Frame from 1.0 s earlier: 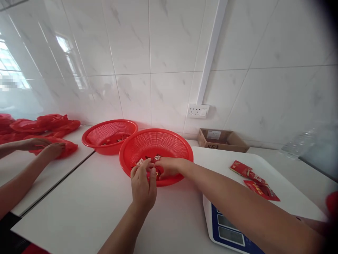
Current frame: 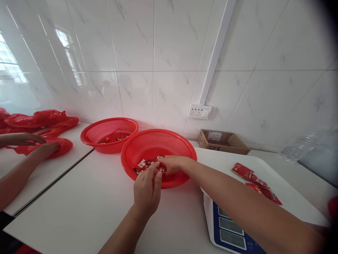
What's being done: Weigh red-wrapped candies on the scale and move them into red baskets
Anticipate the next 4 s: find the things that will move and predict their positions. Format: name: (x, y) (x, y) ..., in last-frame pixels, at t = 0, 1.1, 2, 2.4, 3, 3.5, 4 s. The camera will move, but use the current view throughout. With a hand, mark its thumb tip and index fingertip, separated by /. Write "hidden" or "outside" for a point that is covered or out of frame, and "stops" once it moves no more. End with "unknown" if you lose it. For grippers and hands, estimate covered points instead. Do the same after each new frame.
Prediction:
handful of small red candies: (161, 167) (151, 162) stops
pair of red candy packets: (256, 183) hidden (180, 149) (166, 166) (167, 160) (172, 165) (174, 155)
left hand: (157, 173)/(159, 164) (192, 213)/(202, 209) (181, 192)/(186, 191) (182, 192)/(186, 191) (184, 194)/(187, 192) (183, 194)/(186, 193) (180, 192)/(185, 191)

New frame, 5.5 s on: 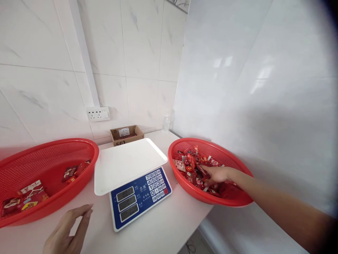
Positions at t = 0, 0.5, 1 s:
dark red rectangular candy: hidden (200, 151) (127, 164)
left hand: (92, 214)/(92, 209) (108, 184)/(108, 179) (91, 180)/(95, 177)
right hand: (206, 187)/(196, 168) (200, 150)/(196, 150) (152, 147)/(149, 141)

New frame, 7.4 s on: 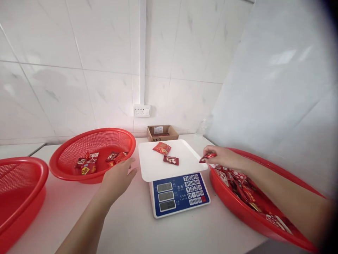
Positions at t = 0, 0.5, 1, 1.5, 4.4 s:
bunch of red-wrapped candies: (208, 157) (180, 151) (177, 156) (172, 157) (179, 154)
right hand: (206, 161)/(204, 157) (180, 150)/(175, 145) (173, 144)/(170, 143) (169, 159)/(165, 155) (246, 170)/(247, 169)

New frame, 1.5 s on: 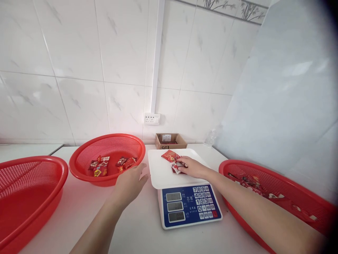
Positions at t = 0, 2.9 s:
dark red rectangular candy: (177, 169) (184, 165)
bunch of red-wrapped candies: (182, 165) (189, 163)
right hand: (178, 167)/(174, 163) (261, 185)/(262, 185)

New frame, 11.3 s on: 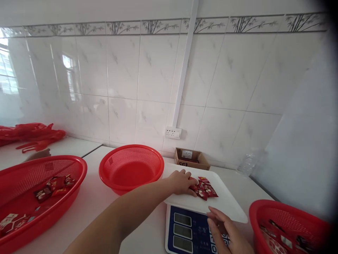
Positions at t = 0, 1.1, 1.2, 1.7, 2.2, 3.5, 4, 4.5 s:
dark red rectangular candy: (202, 193) (196, 185) (195, 184) (185, 167) (127, 180) stops
red-orange candy packet: (193, 186) (136, 170) stops
bunch of red-wrapped candies: (207, 188) (200, 184) (199, 183) (188, 165) (147, 178) stops
bright red wrapped candy: hidden hidden hidden hidden hidden outside outside (322, 214)
left hand: (199, 196)/(197, 183) (152, 201)/(157, 196) (154, 213)/(160, 210) (151, 210)/(156, 208) (148, 206)/(154, 202) (153, 213)/(157, 206) (153, 213)/(156, 205) (155, 210)/(158, 206)

